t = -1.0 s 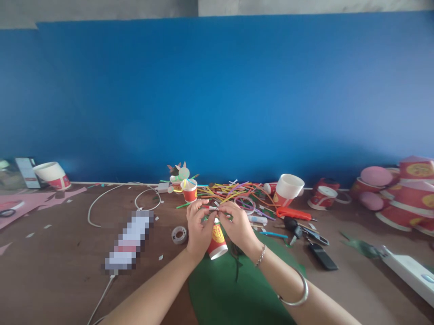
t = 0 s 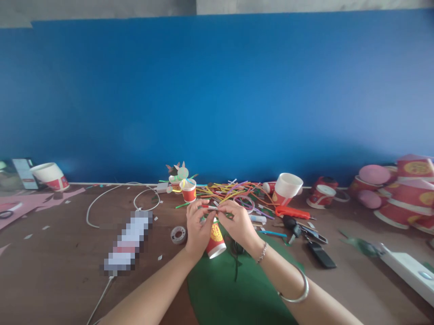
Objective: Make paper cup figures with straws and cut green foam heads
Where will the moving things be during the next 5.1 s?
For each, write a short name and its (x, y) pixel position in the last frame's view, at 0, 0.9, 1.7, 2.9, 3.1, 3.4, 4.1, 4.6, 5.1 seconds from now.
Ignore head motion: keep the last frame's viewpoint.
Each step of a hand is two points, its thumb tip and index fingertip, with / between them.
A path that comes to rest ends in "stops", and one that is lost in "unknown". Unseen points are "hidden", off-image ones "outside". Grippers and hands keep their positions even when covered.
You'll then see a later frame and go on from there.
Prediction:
red paper cup figure with straws and green foam head: (216, 239) (217, 239) (212, 238) (219, 251) stops
small white and blue stapler: (257, 218) (257, 218) (257, 218) (257, 218) (253, 217) (250, 216) (223, 210) (249, 215) (262, 221)
left hand: (213, 211)/(213, 213) (215, 213)/(213, 218) (195, 212)/(188, 201) (217, 215)/(218, 216) (213, 212)/(213, 213) (210, 209)/(210, 211) (210, 211)/(210, 211) (209, 209)/(209, 210) (213, 212)/(214, 208)
right hand: (220, 213)/(215, 217) (235, 206)/(228, 212) (231, 202)/(231, 204) (224, 210)/(221, 211) (251, 213)/(246, 214) (259, 220)/(256, 218) (224, 216)/(234, 224) (256, 217)/(253, 215) (222, 212)/(220, 213)

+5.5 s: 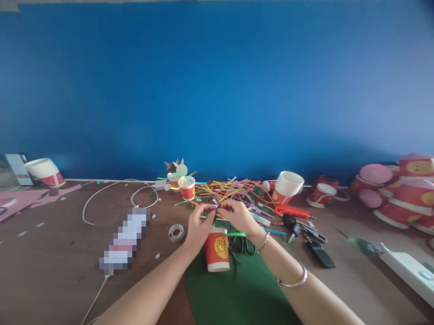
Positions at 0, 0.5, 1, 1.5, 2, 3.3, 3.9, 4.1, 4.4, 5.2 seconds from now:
red paper cup figure with straws and green foam head: (218, 250) (218, 249) (220, 250) (222, 260) (221, 261) (221, 258) (207, 239) stops
left hand: (213, 210)/(214, 208) (205, 208)/(206, 204) (217, 212)/(213, 218) (223, 219)/(218, 223) (223, 219)/(218, 224) (220, 217)/(216, 221) (204, 210)/(202, 205) (199, 207)/(197, 200) (200, 207)/(198, 201) (199, 209)/(202, 203)
right hand: (218, 209)/(221, 213) (215, 209)/(218, 212) (229, 196)/(233, 202) (227, 206)/(229, 210) (226, 207)/(226, 210) (221, 208)/(226, 216) (242, 235)/(236, 240) (241, 239)/(233, 243) (243, 235)/(242, 240) (231, 232)/(228, 234)

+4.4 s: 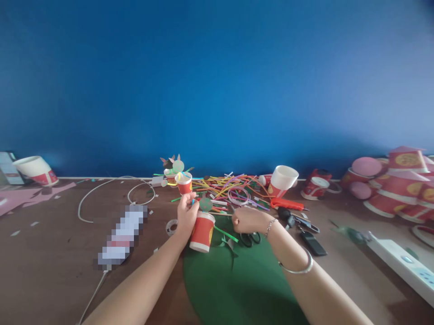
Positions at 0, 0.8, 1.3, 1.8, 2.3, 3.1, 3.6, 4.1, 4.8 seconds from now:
left hand: (197, 202)/(195, 196) (196, 204)/(199, 198) (198, 203)/(202, 199) (210, 204)/(210, 206) (205, 201)/(205, 204) (211, 207)/(216, 194) (211, 208)/(217, 202) (210, 205)/(211, 209) (205, 203)/(206, 206)
right hand: (240, 228)/(238, 233) (227, 225)/(225, 228) (222, 211)/(217, 208) (216, 202)/(216, 200) (252, 203)/(249, 204) (220, 203)/(218, 205) (220, 204)/(216, 204) (218, 206)/(215, 210) (228, 197)/(226, 202)

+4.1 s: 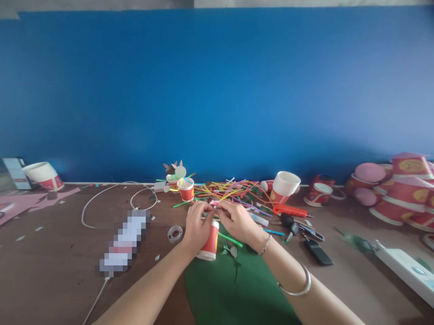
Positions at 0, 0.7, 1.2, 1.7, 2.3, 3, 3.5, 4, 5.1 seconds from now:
right hand: (220, 213)/(217, 217) (230, 203)/(228, 208) (220, 209)/(218, 208) (221, 205)/(221, 209) (219, 212)/(221, 215) (218, 209)/(222, 197) (219, 208)/(217, 209) (217, 210)/(214, 215) (217, 212)/(219, 223)

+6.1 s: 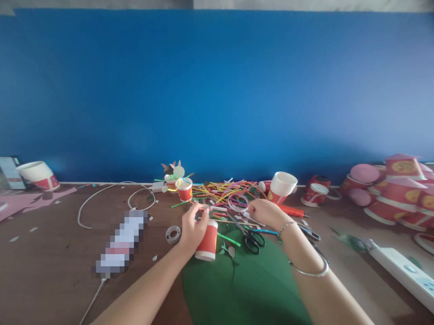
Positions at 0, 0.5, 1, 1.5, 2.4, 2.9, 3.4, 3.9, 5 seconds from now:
red paper cup figure with straws and green foam head: (207, 240) (207, 240) (208, 241) (207, 241) (207, 240) (206, 240) (209, 246) (207, 247) (211, 252)
small white and blue stapler: (252, 217) (250, 216) (224, 214) (221, 210) (223, 208) (240, 213) (254, 220) hidden hidden
left hand: (207, 209)/(210, 210) (206, 208)/(207, 211) (208, 212)/(209, 214) (209, 212)/(209, 214) (208, 210)/(207, 214) (205, 210)/(205, 211) (210, 215)/(213, 211) (205, 213)/(200, 200) (210, 212)/(205, 198)
right hand: (255, 214)/(249, 216) (251, 217)/(252, 214) (226, 217)/(224, 215) (226, 213)/(226, 216) (228, 210)/(226, 208) (239, 213)/(238, 213) (221, 214)/(215, 214) (224, 203)/(226, 206) (221, 205)/(224, 206)

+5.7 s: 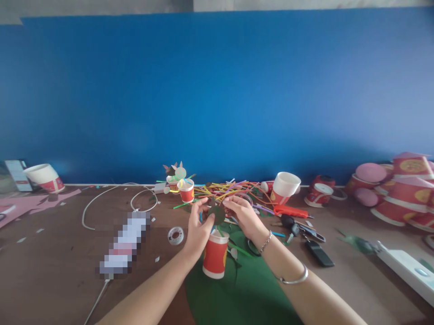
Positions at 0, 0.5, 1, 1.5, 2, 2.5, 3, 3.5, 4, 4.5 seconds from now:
red paper cup figure with straws and green foam head: (216, 255) (217, 255) (218, 254) (219, 247) (220, 244) (218, 229) (208, 219) (214, 228) (216, 237) (216, 237)
small green foam ear piece: hidden hidden (212, 202) (215, 199) (215, 197) (207, 189) (201, 182) (207, 186) (217, 192) hidden
left hand: (213, 214)/(207, 200) (213, 214)/(207, 201) (212, 214)/(207, 201) (216, 214)/(215, 211) (216, 212)/(215, 211) (225, 219)/(212, 201) (209, 208)/(197, 198) (220, 218)/(210, 200) (223, 227)/(215, 203) (224, 227)/(214, 203)
right hand: (223, 202)/(225, 207) (222, 202)/(225, 206) (220, 206)/(223, 202) (224, 203)/(228, 196) (220, 203)/(223, 208) (225, 199)/(222, 194) unknown

